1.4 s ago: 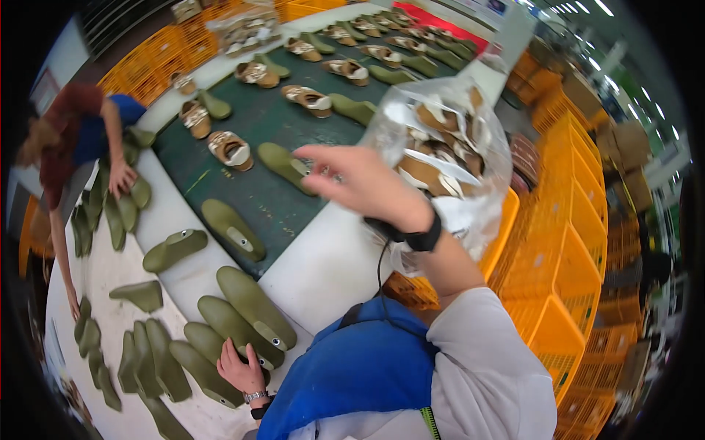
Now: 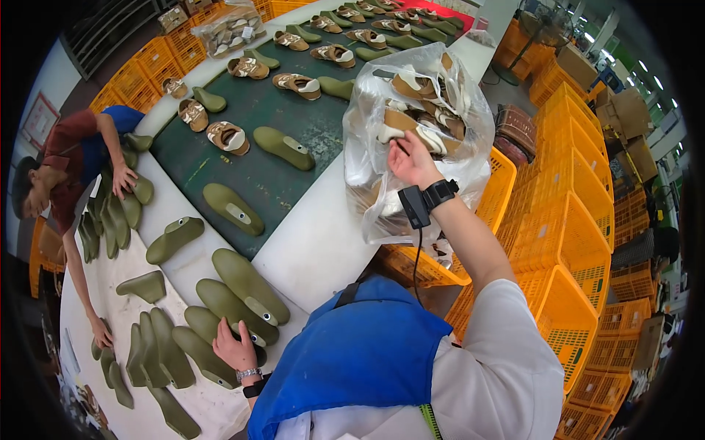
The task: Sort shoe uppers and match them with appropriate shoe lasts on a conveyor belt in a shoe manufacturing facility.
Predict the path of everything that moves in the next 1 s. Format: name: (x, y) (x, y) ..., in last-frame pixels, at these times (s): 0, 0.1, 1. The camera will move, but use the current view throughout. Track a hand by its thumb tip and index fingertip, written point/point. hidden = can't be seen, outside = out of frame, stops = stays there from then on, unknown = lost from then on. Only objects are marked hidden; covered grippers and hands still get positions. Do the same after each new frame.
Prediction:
brown and white shoe upper: (413, 130) (413, 126) (159, 125)
left hand: (239, 323)/(222, 319) (239, 324)/(223, 319) (284, 246)/(286, 231)
right hand: (406, 131)/(395, 138) (413, 124)/(403, 131) (166, 177)/(162, 173)

